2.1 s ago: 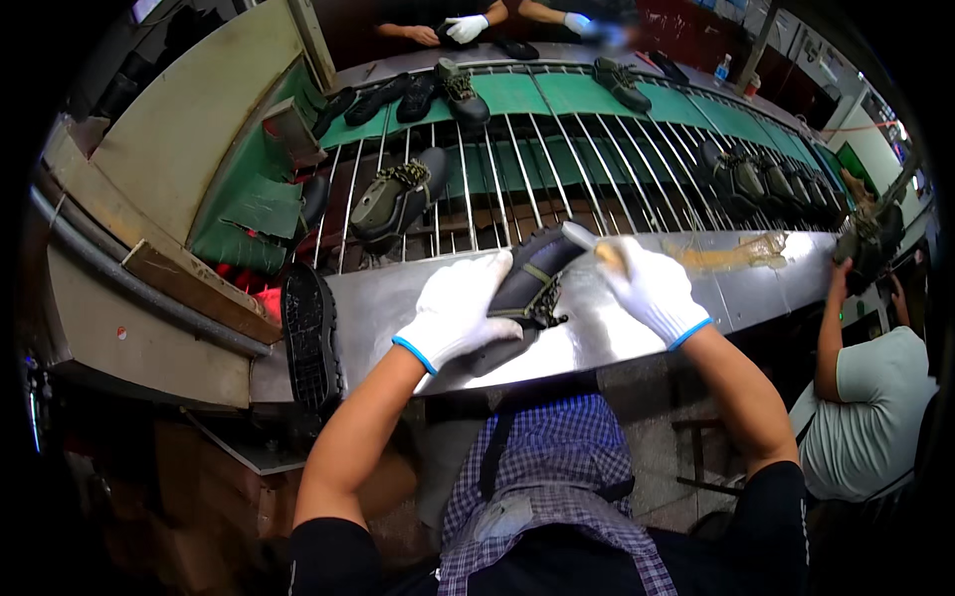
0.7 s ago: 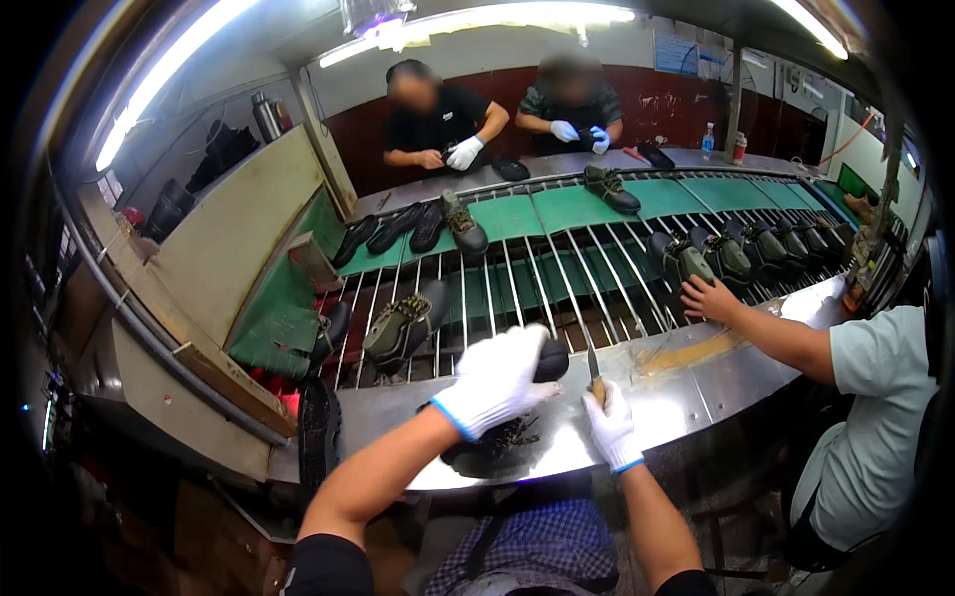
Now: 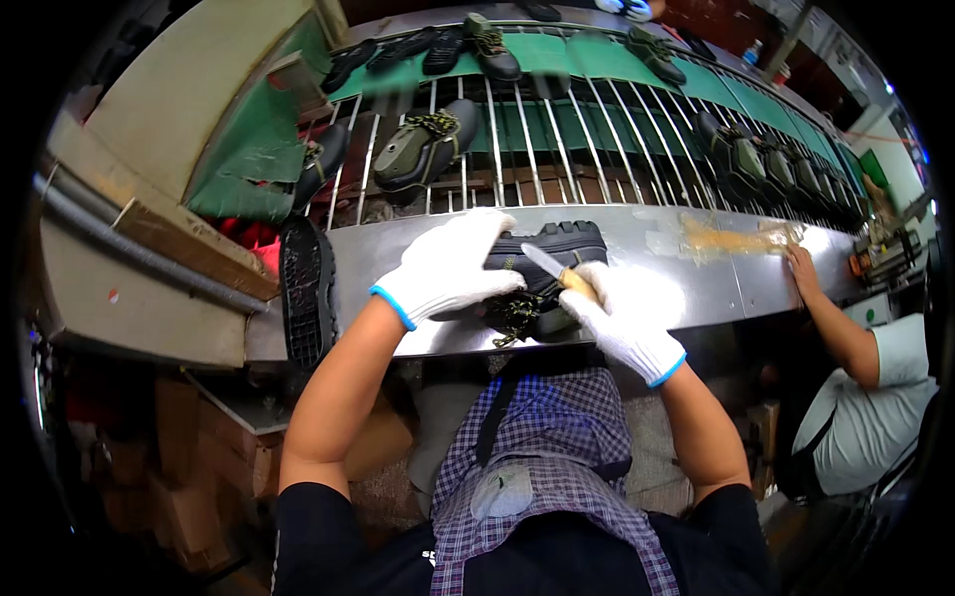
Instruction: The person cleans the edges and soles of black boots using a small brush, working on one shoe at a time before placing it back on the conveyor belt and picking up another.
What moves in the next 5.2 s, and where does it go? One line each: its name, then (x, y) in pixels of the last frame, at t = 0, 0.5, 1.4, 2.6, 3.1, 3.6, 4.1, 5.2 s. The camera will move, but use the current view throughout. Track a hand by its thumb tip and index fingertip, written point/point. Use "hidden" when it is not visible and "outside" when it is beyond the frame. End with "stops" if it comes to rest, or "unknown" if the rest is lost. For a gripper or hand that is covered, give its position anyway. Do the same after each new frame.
black work shoe with treaded sole: (534, 280) (524, 274) (520, 286) (527, 287) (517, 289) (505, 288) (508, 277) (499, 289)
small knife with wooden handle: (564, 276) (564, 276) (584, 294) (573, 276) (621, 262) (578, 289) (644, 298) (638, 256)
left hand: (513, 281)/(504, 225) (514, 274)/(511, 236) (562, 300)/(557, 221) (567, 296)/(568, 219) (566, 295)/(569, 218) (565, 299)/(575, 237) (592, 306)/(608, 266) (591, 311)/(614, 257)
right hand: (562, 297)/(574, 274) (564, 285)/(579, 287) (597, 306)/(598, 314) (589, 277)/(578, 296) (637, 273)/(615, 285) (591, 292)/(586, 321) (645, 308)/(643, 328) (631, 264)/(636, 260)

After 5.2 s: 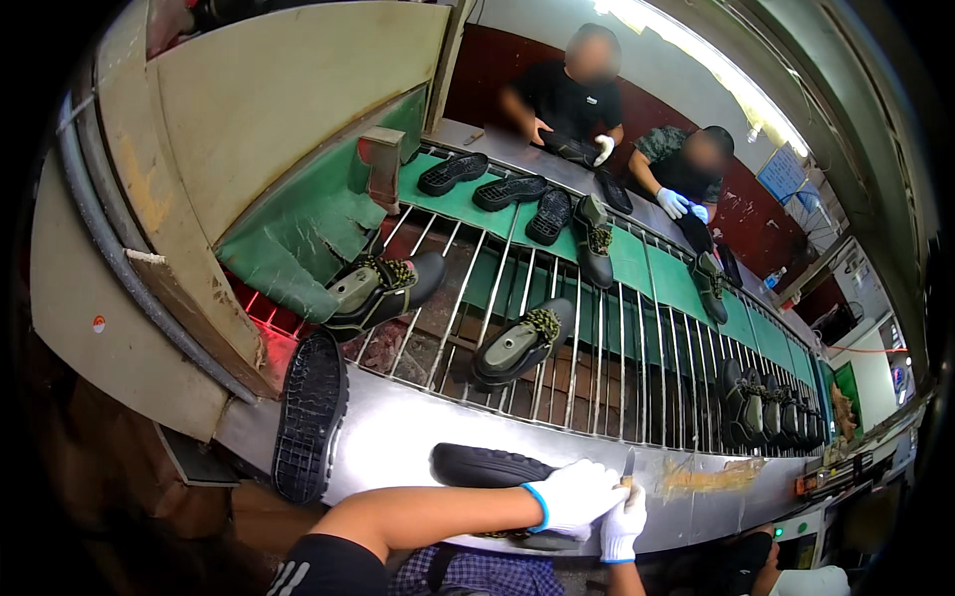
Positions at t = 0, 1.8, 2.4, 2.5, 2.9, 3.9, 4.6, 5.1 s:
black work shoe with treaded sole: (507, 484) (586, 511) (586, 525) (587, 528) (589, 518) (576, 448) (543, 534) (707, 384)
small knife with wooden handle: (627, 480) hidden hidden hidden (634, 500) stops
left hand: (582, 528)/(617, 491) (583, 578)/(589, 505) (578, 595)/(614, 521) outside/(620, 525) (625, 594)/(649, 566) (566, 501)/(544, 403) (464, 479)/(452, 453) (477, 493)/(467, 471)
right hand: (620, 487)/(624, 483) (667, 526)/(643, 459) (644, 558)/(648, 523) (651, 563)/(652, 529) (690, 521)/(664, 507) (649, 409)/(613, 392) outside/(592, 558) (742, 423)/(731, 409)

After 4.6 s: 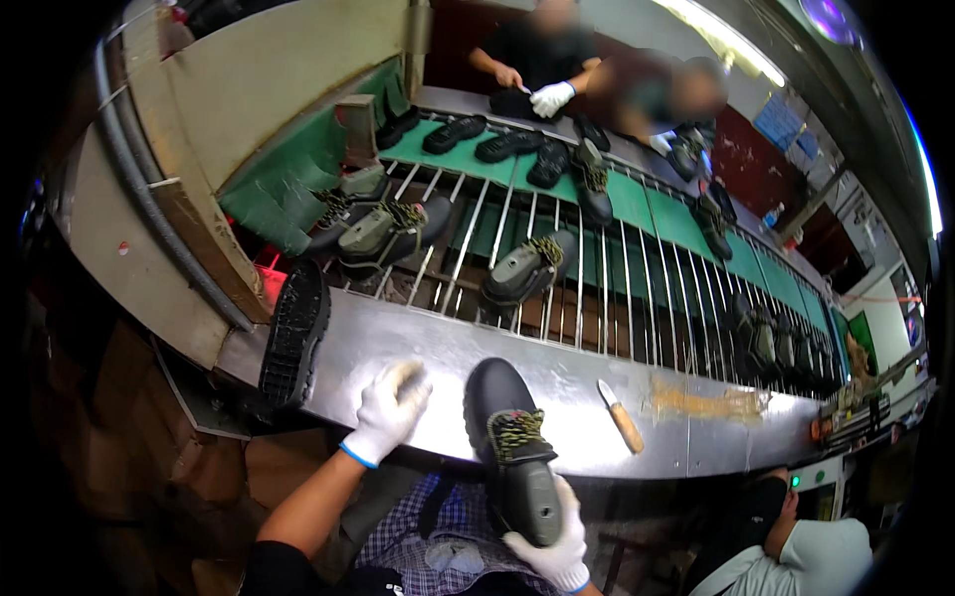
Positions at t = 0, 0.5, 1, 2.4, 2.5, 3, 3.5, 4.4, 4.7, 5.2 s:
black work shoe with treaded sole: (510, 444) (690, 299) (624, 271) stops
black shoe upper with yellow laces: (530, 270) (530, 270) (538, 261) (536, 261) (543, 265) (543, 266) (542, 265) (545, 264) (546, 261) (534, 331)
left hand: (429, 384)/(419, 362) (441, 398)/(431, 377) (441, 417)/(434, 398) (425, 401)/(420, 387) (427, 402)/(422, 387) (428, 405)/(424, 388) (423, 407)/(419, 391) (418, 404)/(411, 388) (413, 402)/(408, 387) (414, 388)/(408, 365)
right hand: (513, 533)/(563, 472) (720, 326)/(709, 314) (498, 301)/(551, 273) (492, 288)/(548, 270) (494, 288)/(556, 271) (501, 290)/(561, 275) (497, 287)/(557, 277) (499, 282)/(558, 275) (502, 277)/(558, 270) (547, 375)/(559, 343)

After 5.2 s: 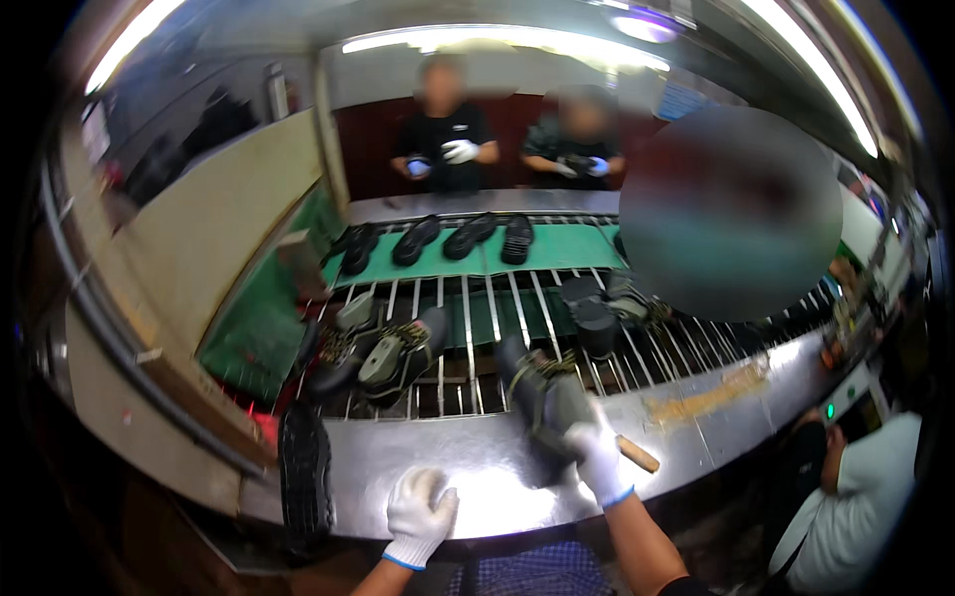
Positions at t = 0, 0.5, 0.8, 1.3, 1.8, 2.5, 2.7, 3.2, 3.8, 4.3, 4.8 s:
black shoe upper with yellow laces: (543, 402) (499, 474) (494, 474) (562, 537) (598, 551) (598, 547) (607, 544) (593, 574) (577, 580) stops
black rubber sole: (304, 474) (304, 474) (304, 474) (304, 474) (303, 456) (402, 509) (518, 514) (554, 551) (552, 540) stops
left hand: (452, 490)/(439, 472) (462, 404)/(451, 396) (462, 399)/(463, 405) (559, 466)/(541, 455) (381, 414)/(362, 391) (397, 425)/(396, 428) (499, 459)/(502, 435) (564, 506)/(586, 495) (583, 494)/(607, 484) stops
right hand: (569, 436)/(568, 404) (527, 536)/(541, 485) (520, 539)/(533, 484) (600, 543)/(567, 546) (626, 549)/(594, 553) (626, 528)/(570, 545) (644, 524)/(577, 545) (629, 552)/(574, 565) (610, 562)/(567, 571) stops

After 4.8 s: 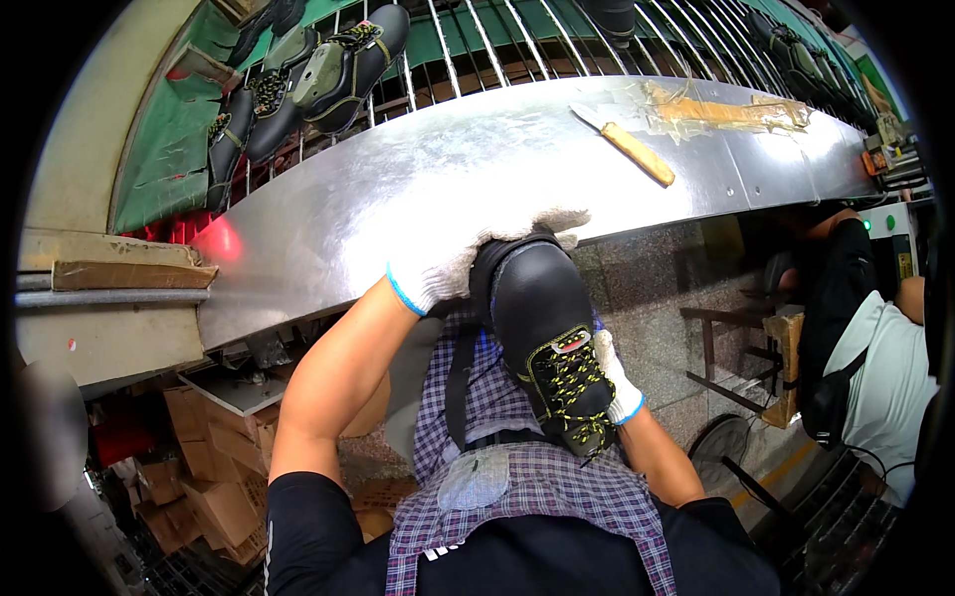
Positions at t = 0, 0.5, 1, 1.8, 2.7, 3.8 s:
black shoe upper with yellow laces: (555, 350) (553, 347) (573, 317) (531, 385) (552, 364) (458, 353)
black rubber sole: (483, 295) (485, 295) (502, 247) (456, 350) (494, 312) (497, 324)
left hand: (529, 210)/(575, 207) (532, 219)/(578, 210) (597, 288)/(581, 121) (495, 369)/(455, 334) (514, 329)/(514, 244) (392, 215)/(418, 212)
right hand: (596, 326)/(545, 331) (597, 324)/(546, 327) (637, 293)/(544, 291) (537, 352)/(514, 215) (592, 293)/(553, 205) (454, 355)/(492, 236)

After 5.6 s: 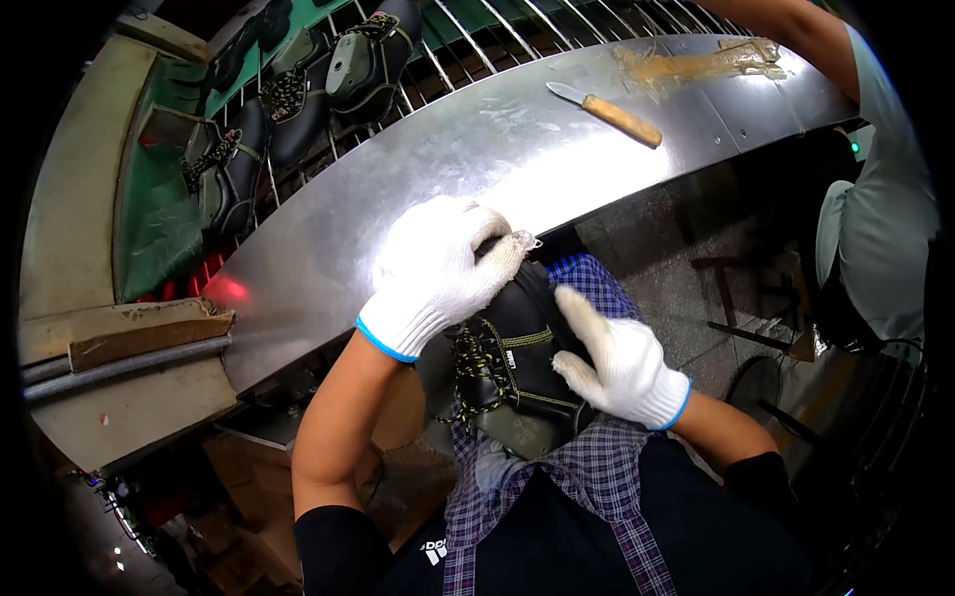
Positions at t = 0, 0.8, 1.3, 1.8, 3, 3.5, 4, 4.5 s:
black shoe upper with yellow laces: (510, 362) (495, 341) (495, 345) (510, 309) (572, 318) (540, 275) (550, 278) (555, 286)
black rubber sole: (569, 340) (592, 347) (561, 349) (459, 262) (615, 352) (578, 333) stops
left hand: (521, 245)/(500, 241) (385, 208)/(435, 194) (377, 245)/(395, 205) (396, 216)/(451, 215) (582, 383)/(557, 336) (586, 355)/(544, 317) (583, 361)/(535, 319) (575, 371)/(513, 243)
right hand: (558, 357)/(564, 285) (464, 309)/(437, 228) (466, 349)/(416, 167) (571, 381)/(560, 281) (603, 371)/(556, 315) (595, 351)/(569, 296) (589, 371)/(577, 316) (603, 369)/(556, 225)

